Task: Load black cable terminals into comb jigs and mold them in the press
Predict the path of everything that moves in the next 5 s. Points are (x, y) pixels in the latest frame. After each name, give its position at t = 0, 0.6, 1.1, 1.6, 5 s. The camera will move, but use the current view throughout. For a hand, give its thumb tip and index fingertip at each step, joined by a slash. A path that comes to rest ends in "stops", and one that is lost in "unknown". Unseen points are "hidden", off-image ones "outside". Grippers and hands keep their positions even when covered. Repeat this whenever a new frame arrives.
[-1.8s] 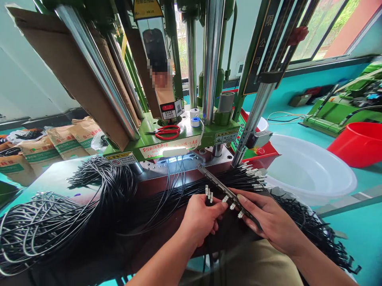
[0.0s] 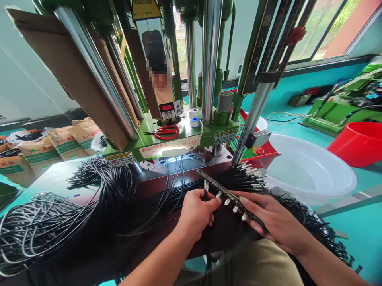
bunch of black cables with metal terminals: (215, 214) (218, 222) (220, 223) (220, 227) hidden
bunch of black cables with molded ends: (173, 184) (173, 184) (173, 184) (173, 184) (166, 168)
left hand: (222, 199)/(217, 202) (218, 196)/(213, 197) (216, 198)/(211, 198) (217, 200)/(213, 202) (182, 167)/(182, 166)

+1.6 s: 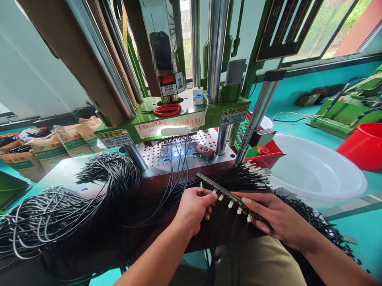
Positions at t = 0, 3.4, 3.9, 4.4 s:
metal comb jig bar: (233, 199) hidden (216, 168) (216, 168)
bunch of black cables with metal terminals: (222, 222) hidden (210, 191) (210, 191)
bunch of black cables with molded ends: (177, 176) (170, 165) (177, 166) (178, 165)
left hand: (220, 196)/(216, 198) (186, 164)/(185, 162) stops

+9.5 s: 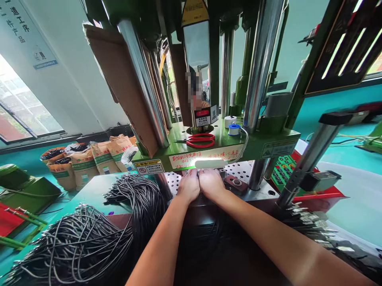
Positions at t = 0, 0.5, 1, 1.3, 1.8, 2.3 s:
bunch of black cables with metal terminals: (215, 222) (218, 204) (219, 206) stops
left hand: (198, 178)/(200, 171) (205, 176)/(207, 168) (215, 178)/(215, 170) (215, 179)/(215, 172) (200, 182)/(201, 172) (204, 178)/(202, 167)
right hand: (200, 177)/(202, 176) (218, 172)/(218, 171) (218, 175)/(217, 171) (217, 175)/(214, 170) (209, 178)/(209, 169) (208, 175)/(207, 169)

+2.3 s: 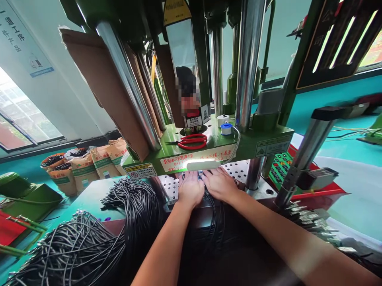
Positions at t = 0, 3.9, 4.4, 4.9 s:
bunch of black cables with metal terminals: (215, 210) (193, 250) (200, 248) (200, 248)
bunch of black cables with metal terminals: hidden hidden (210, 245) (200, 246)
right hand: (204, 176)/(202, 170) (211, 227)/(210, 223) (230, 251)/(219, 230) (213, 247)/(212, 247)

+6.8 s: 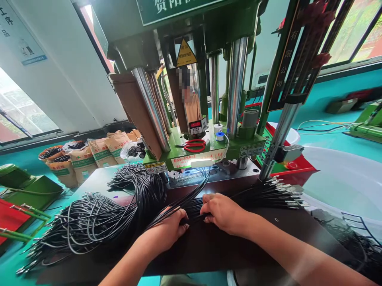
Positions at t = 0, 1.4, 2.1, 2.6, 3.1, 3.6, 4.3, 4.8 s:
bunch of black cables with metal terminals: (196, 214) (228, 209) (203, 217) (203, 216) (223, 212) (267, 254) (235, 241) (236, 240)
left hand: (186, 226)/(187, 221) (199, 218)/(196, 220) (199, 229)/(195, 221) (197, 222)/(193, 216) (197, 222)/(193, 221) (284, 243)/(282, 257) (238, 223)/(234, 224) (241, 221)/(234, 223)
right hand: (206, 220)/(206, 219) (296, 198)/(288, 190) (208, 211)/(209, 213) (208, 214)/(210, 213) (285, 197)/(266, 194) (261, 217)/(239, 217) (206, 175)/(207, 175) (252, 199)/(239, 196)

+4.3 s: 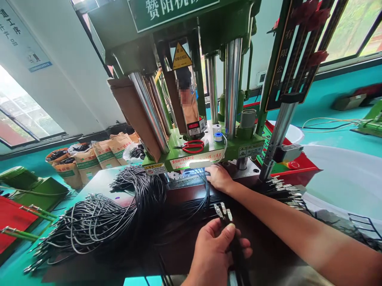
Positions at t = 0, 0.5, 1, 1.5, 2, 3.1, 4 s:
metal comb jig bar: hidden (237, 187) (251, 206) (248, 205) (245, 206) (253, 209) (255, 211)
bunch of black cables with metal terminals: (233, 242) (233, 241) (242, 237) (243, 236) (244, 237) (240, 233) (241, 232)
left hand: (234, 225)/(231, 225) (238, 222)/(232, 224) (261, 224)/(253, 228) (264, 228)/(257, 232) (264, 225)/(256, 232) (260, 224)/(253, 230) (254, 218)/(249, 221)
right hand: (205, 176)/(207, 176) (249, 200)/(238, 197) (259, 202)/(243, 199) (257, 206)/(243, 200) (255, 208)/(242, 202) (263, 207)/(249, 203) (266, 209)/(253, 204)

